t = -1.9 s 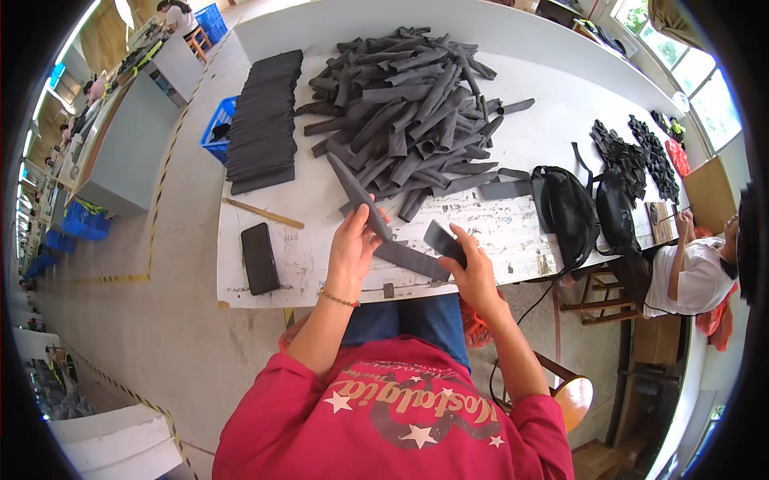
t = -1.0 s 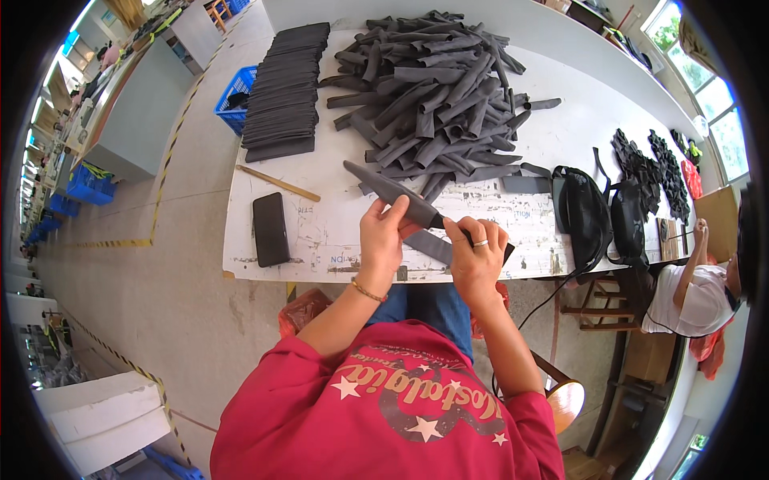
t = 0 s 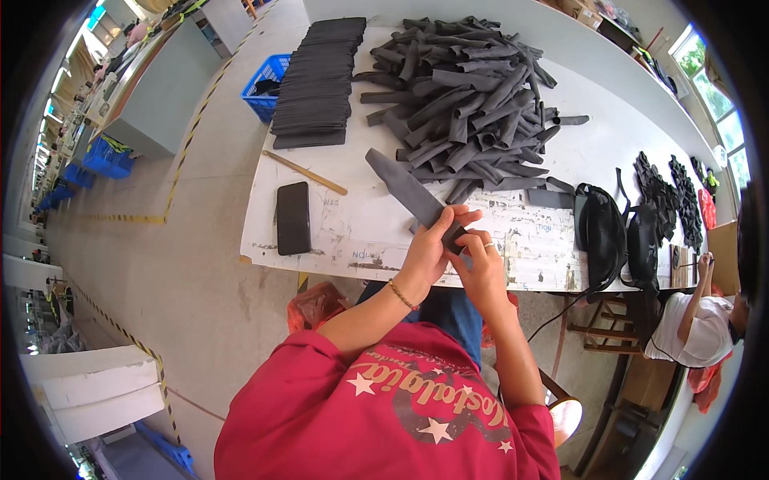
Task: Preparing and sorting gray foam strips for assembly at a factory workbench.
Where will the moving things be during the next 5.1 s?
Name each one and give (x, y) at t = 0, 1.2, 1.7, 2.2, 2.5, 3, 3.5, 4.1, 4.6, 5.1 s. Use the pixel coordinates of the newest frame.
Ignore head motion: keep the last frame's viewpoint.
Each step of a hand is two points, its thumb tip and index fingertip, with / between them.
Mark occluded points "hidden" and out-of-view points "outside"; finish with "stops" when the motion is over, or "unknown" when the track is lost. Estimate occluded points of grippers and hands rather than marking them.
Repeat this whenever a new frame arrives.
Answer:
gray fabric sleeve: (415, 199) (411, 201) (441, 224) (431, 223) (428, 219) (427, 227) (445, 250) (448, 253) stops
dark flat insert strip: (550, 199) (550, 199) (550, 199) (550, 199) (550, 199) (550, 199) (550, 199) (550, 199) (546, 200) (549, 231)
left hand: (445, 207)/(464, 211) (425, 189)/(447, 186) (414, 194)/(426, 191) (431, 201)/(446, 193) (430, 200)/(445, 190) (428, 205)/(442, 198) (423, 225)/(421, 214) (425, 262)/(435, 238) (448, 235)/(451, 225) (474, 181)/(474, 187)
right hand: (454, 252)/(461, 245) (457, 226)/(462, 232) (488, 243)/(485, 247) (474, 242)/(470, 240) (460, 247)/(462, 251) (475, 240)/(469, 245) (482, 264)/(484, 267) (486, 249)/(492, 249) (547, 210)/(547, 196) (543, 243)/(550, 232)

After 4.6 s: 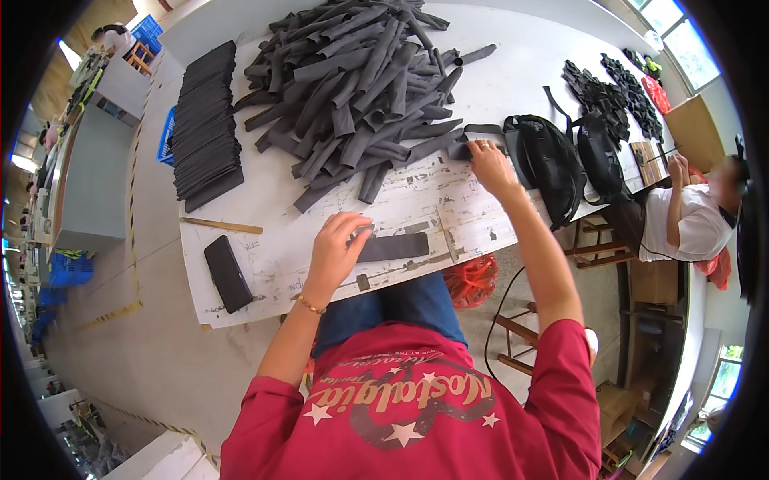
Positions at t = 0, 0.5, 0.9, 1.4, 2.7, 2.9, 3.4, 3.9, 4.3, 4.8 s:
gray fabric sleeve: hidden (380, 156) (387, 163) (376, 177) (317, 185) (322, 188) (303, 196) (281, 212) (290, 219) (277, 219)
dark flat insert strip: (469, 150) (480, 183) (457, 214) (439, 225) (397, 227) (399, 226) (387, 233) (351, 240) (352, 244) (346, 252)
left hand: (368, 234)/(368, 223) (380, 162)/(384, 168) (379, 163)/(385, 167) (373, 189)/(393, 183) (332, 179)/(342, 174) (339, 182)/(347, 178) (358, 199)/(343, 179) (320, 194)/(343, 184) (338, 203)/(360, 193) (282, 193)/(309, 175)
right hand: (476, 158)/(470, 143) (482, 194)/(485, 181) (462, 227)/(470, 220) (440, 237)/(444, 202) (400, 223)/(388, 200) (403, 216)/(387, 199) (382, 222)/(376, 190) (380, 244)/(384, 230) (380, 249)/(384, 237) (382, 246)/(380, 240)

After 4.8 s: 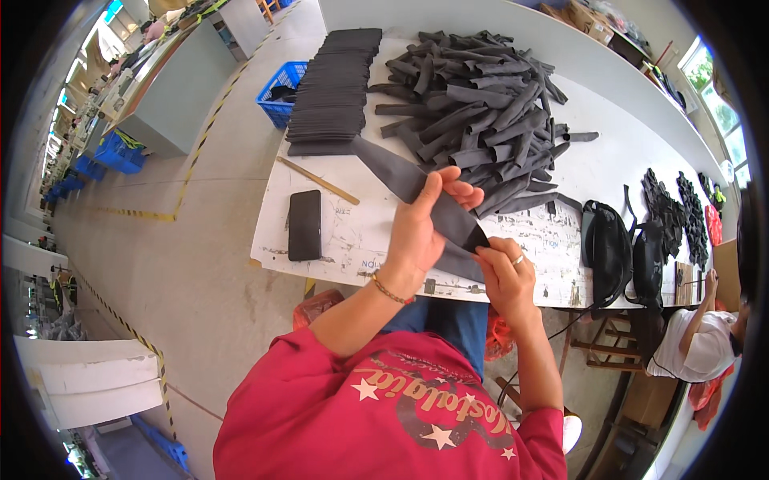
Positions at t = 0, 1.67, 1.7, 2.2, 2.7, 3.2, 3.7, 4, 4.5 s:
gray fabric sleeve: (421, 193) (476, 230) (475, 231) (458, 265) (456, 263) (463, 264) stops
gray fabric sleeve: (447, 244) (447, 244) (447, 244) (447, 244) (447, 244) (450, 238) (452, 241) (447, 206) (431, 206)
dark flat insert strip: hidden hidden hidden hidden hidden hidden (573, 226) (557, 248) (508, 261)
dark flat insert strip: hidden hidden hidden hidden hidden hidden hidden (566, 243) (565, 260)
left hand: (431, 176)/(454, 173) (427, 197)/(438, 191) (425, 199)/(435, 193) (426, 245)/(423, 246) (410, 215)/(408, 212) (442, 241)/(442, 226) (434, 234)/(430, 230) (432, 206)/(428, 202) (423, 195)/(432, 191)
right hand: (479, 257)/(485, 250) (502, 250)/(506, 249) (503, 253)/(508, 251) (495, 269)/(496, 274) (495, 266)/(497, 270) (532, 249)/(536, 252) (573, 243)/(575, 242) (562, 264)/(563, 261) (500, 273)/(516, 263)

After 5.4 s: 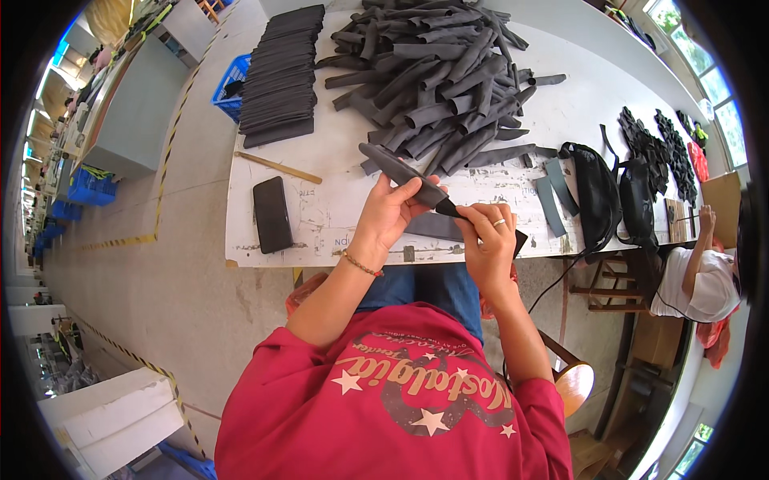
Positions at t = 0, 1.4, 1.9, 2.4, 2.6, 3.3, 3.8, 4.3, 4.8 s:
gray fabric sleeve: (404, 175) (374, 169) (389, 176) (380, 178) (385, 177) (391, 185) (400, 197) (421, 208) (427, 216)
dark flat insert strip: (483, 224) (438, 208) hidden hidden hidden hidden hidden hidden hidden
left hand: (416, 178)/(410, 162) (422, 178)/(440, 177) (402, 161)/(422, 156) (401, 169)/(421, 161) (400, 169)/(421, 160) (392, 165)/(414, 151) (358, 174)/(371, 165) (379, 179)/(384, 175) (384, 184)/(391, 183)
right hand: (463, 222)/(462, 210) (437, 225)/(444, 212) (451, 216)/(454, 211) (439, 213)/(442, 206) (442, 217)/(443, 212) (447, 197)/(449, 194) (447, 209)/(453, 204) (471, 209)/(464, 215) (472, 217)/(475, 220)

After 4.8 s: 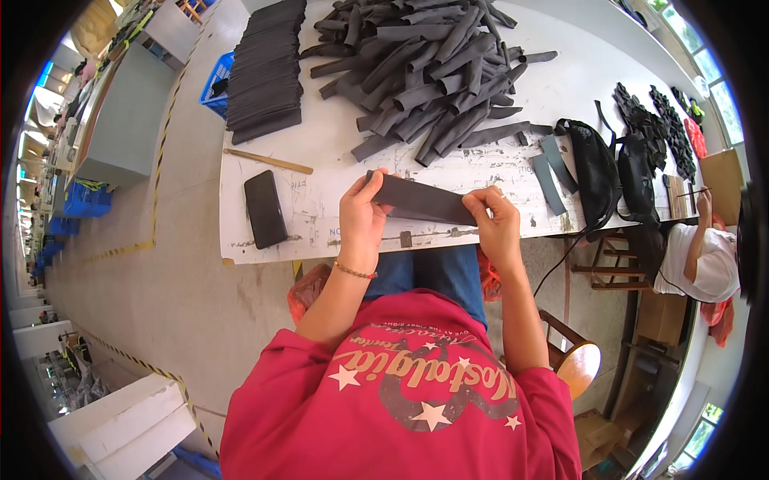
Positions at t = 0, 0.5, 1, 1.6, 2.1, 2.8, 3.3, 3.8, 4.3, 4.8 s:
gray fabric sleeve: hidden hidden hidden (437, 157) (410, 139) (392, 158) (378, 146) (377, 157) (386, 164) (382, 168)
dark flat insert strip: (548, 185) (548, 185) (548, 185) (540, 174) (531, 186) (480, 199) (429, 196) (433, 198) hidden hidden
left hand: (375, 170)/(382, 168) (390, 197)/(382, 195) (402, 174)/(400, 170) (452, 143)/(447, 144) (414, 153)/(410, 147) (405, 156)/(407, 153) (421, 155)/(429, 149) (422, 165)/(439, 165) (394, 144)/(412, 139) (408, 165)/(428, 162)
right hand: (468, 199)/(471, 201) (464, 202)/(469, 201) (506, 188)/(511, 185) (539, 193)/(544, 182) (521, 195)/(532, 191) (455, 200)/(458, 183) (423, 204)/(436, 177) (431, 217)/(441, 198) (445, 216)/(452, 210) (434, 209)/(437, 205)

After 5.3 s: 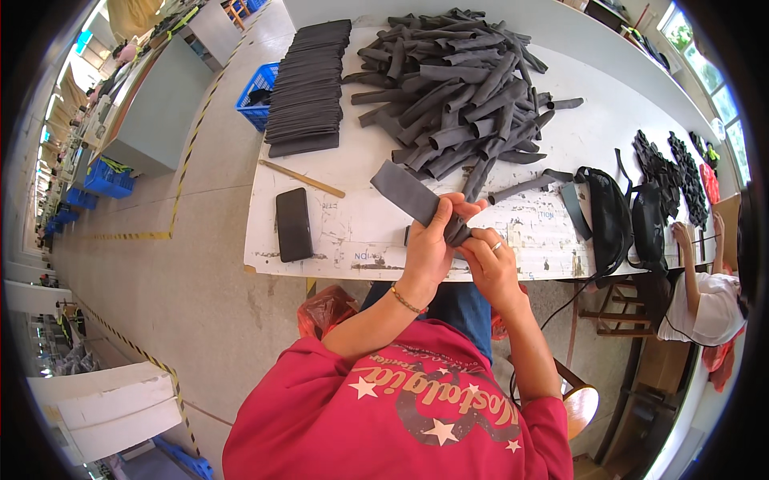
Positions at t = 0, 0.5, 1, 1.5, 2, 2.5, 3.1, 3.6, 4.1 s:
gray fabric sleeve: (419, 202) (412, 197) (418, 208) (427, 212) (452, 243) stops
gray fabric sleeve: (478, 176) (478, 176) (478, 176) (478, 176) (478, 176) (478, 176) (478, 176) (483, 200) (407, 192)
dark flat insert strip: (576, 211) (576, 211) (576, 211) (576, 211) (576, 211) (576, 211) (561, 207) (559, 231) (490, 255)
dark flat insert strip: hidden hidden hidden hidden hidden hidden (564, 199) (573, 216) (573, 216)
left hand: (442, 199)/(460, 198) (433, 192)/(453, 190) (417, 186)/(435, 178) (391, 181)/(408, 177) (418, 221)/(416, 215) (418, 212)/(417, 207) (468, 184)/(462, 185) (470, 202)/(463, 191) (414, 188)/(422, 185)
right hand: (461, 251)/(466, 244) (454, 239)/(462, 233) (466, 218)/(469, 217) (470, 234)/(474, 237) (490, 250)/(494, 251) (543, 227)/(544, 232) (563, 223)/(565, 220) (551, 241)/(566, 232) (472, 270)/(491, 248)

